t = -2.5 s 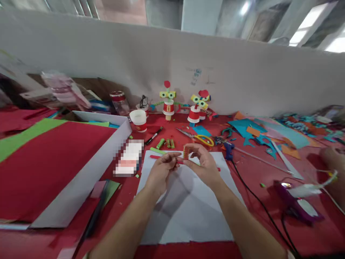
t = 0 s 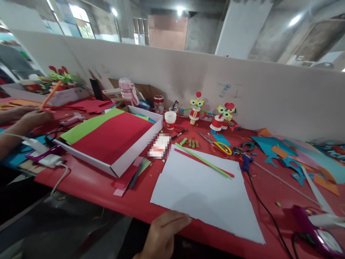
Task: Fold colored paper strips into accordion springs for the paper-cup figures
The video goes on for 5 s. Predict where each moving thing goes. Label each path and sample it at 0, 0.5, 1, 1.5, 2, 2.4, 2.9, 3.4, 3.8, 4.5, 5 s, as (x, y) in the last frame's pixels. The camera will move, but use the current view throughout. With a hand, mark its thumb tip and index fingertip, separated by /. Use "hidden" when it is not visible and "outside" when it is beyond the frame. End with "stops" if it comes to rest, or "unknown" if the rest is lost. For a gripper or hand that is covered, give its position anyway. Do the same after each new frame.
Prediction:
long green paper strip: (203, 160) (203, 160) (203, 160) (203, 160) (203, 160) (200, 159) (208, 145) (219, 142) (196, 128) (222, 136) (222, 130)
long red paper strip: (203, 162) (203, 162) (203, 162) (203, 162) (203, 162) (199, 162) (215, 162) (213, 145) (191, 130) (179, 137) (178, 130)
left hand: (177, 224)/(193, 221) (159, 220)/(167, 212) (191, 229)/(204, 220) (194, 234)/(202, 230) unknown

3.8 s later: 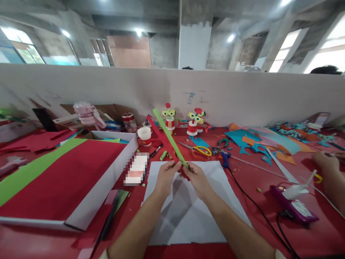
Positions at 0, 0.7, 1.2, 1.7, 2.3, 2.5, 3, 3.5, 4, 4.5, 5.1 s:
long green paper strip: (170, 138) (195, 140) (194, 134) (199, 127) (186, 130) (192, 128) (191, 134) (179, 154) (173, 152) (173, 149) (179, 155)
long red paper strip: (165, 142) (154, 152) (151, 145) (153, 144) (151, 153) (153, 157) (151, 156) (146, 154) (148, 158) (165, 147) (136, 148)
left hand: (183, 160)/(183, 163) (168, 154)/(167, 156) (179, 162)/(176, 157) (182, 160)/(184, 165) (183, 163)/(182, 163) (185, 165)/(183, 164) (183, 164)/(180, 164) (173, 158)/(171, 154) (178, 159)/(177, 161) (95, 150)/(98, 153) (170, 155)/(175, 162)
right hand: (182, 165)/(181, 168) (186, 159)/(186, 164) (182, 165)/(183, 163) (185, 162)/(186, 159) (186, 160)/(188, 163) (186, 160)/(188, 164) (185, 163)/(186, 166) (189, 170)/(188, 165) (184, 166)/(184, 170) (192, 161)/(193, 165) (191, 163)/(192, 164)

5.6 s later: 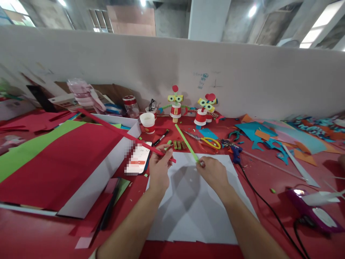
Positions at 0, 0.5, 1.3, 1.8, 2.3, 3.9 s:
long green paper strip: (188, 145) (220, 118) (210, 119) (202, 117) (198, 126) (159, 147)
long red paper strip: (127, 135) (154, 151) (157, 149) (154, 150) (148, 150) (144, 139)
blue hot glue gun: (236, 153) (236, 153) (236, 153) (236, 153) (236, 153) (240, 147)
left hand: (174, 149)/(169, 148) (186, 154)/(187, 155) (193, 161)/(193, 160) (189, 156)/(188, 156) (190, 160)/(190, 161) (182, 158)/(181, 158)
right hand: (200, 164)/(200, 165) (198, 155)/(199, 155) (195, 157)/(193, 160) (193, 161)/(192, 156) (193, 163)/(191, 163) (233, 151)/(234, 151)

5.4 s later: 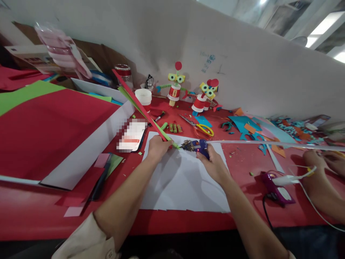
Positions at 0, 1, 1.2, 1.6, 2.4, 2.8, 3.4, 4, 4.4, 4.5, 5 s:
long green paper strip: (147, 119) (146, 115) (147, 118) (150, 121) (151, 120) (155, 121) (161, 117) (203, 110) (203, 105) stops
long red paper strip: (140, 106) (143, 109) (143, 109) (138, 107) (130, 105) (134, 102) (153, 103) (154, 126) (148, 129) (148, 129) (146, 127)
blue hot glue gun: (199, 147) (198, 146) (200, 147) (216, 133) (234, 141) (235, 141) (240, 145) stops
left hand: (172, 142)/(170, 145) (172, 142)/(170, 146) (172, 142)/(170, 145) (172, 138)/(171, 143) (177, 135)/(173, 141) (178, 137)/(173, 142) (183, 143)/(180, 146) (187, 139)/(184, 138) (188, 141)/(185, 139) (188, 141)/(186, 140) (190, 142)/(187, 142)
right hand: (198, 153)/(199, 148) (197, 152)/(199, 148) (199, 153)/(200, 150) (213, 138)/(214, 142) (234, 140)/(233, 141) (226, 140)/(222, 139) (184, 148)/(183, 151) (194, 137)/(193, 140) stops

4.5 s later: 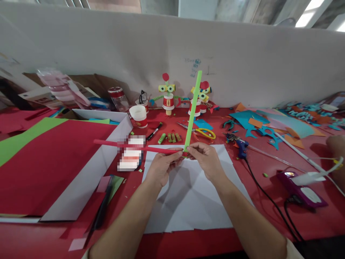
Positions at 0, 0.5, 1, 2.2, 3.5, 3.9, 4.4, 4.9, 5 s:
long green paper strip: (192, 112) (192, 114) (191, 114) (186, 107) (179, 204) (186, 203) (183, 203) (177, 205) (176, 205)
long red paper strip: (140, 147) (137, 145) (139, 144) (137, 148) (129, 151) (128, 153) (133, 151) (141, 146) (144, 145)
left hand: (184, 152)/(182, 150) (185, 152)/(183, 152) (184, 152)/(183, 153) (183, 153)/(181, 153) (180, 156)/(178, 152) (181, 153)/(179, 152) (182, 153)/(180, 156) (184, 155)/(181, 160) (185, 159)/(183, 162)
right hand: (187, 147)/(187, 150) (187, 147)/(187, 149) (184, 155)/(185, 150) (184, 154)/(186, 153) (185, 154)/(183, 152) (182, 152)/(182, 156) (183, 152)/(183, 155) (185, 152)/(184, 154) (185, 156)/(184, 157)

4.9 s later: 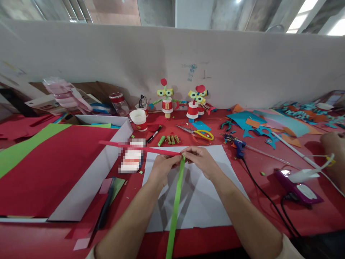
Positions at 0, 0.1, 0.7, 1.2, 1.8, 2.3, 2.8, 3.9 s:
long green paper strip: (176, 204) (175, 204) (176, 185) (138, 143) (139, 144) (139, 148) (139, 150) (136, 151)
long red paper strip: (141, 148) (144, 147) (172, 108) (201, 100) (193, 110) (187, 108) (155, 119) (178, 203)
left hand: (182, 156)/(180, 160) (184, 159)/(182, 163) (175, 150)/(181, 147) (184, 153)/(184, 148) (180, 154)/(179, 155) (180, 156)/(178, 155) (179, 156)/(176, 154) (180, 155)/(177, 153)
right hand: (183, 153)/(182, 154) (184, 156)/(183, 158) (205, 147)/(206, 145) (190, 147)/(194, 147) (181, 155)/(182, 155) (180, 155)/(182, 155) stops

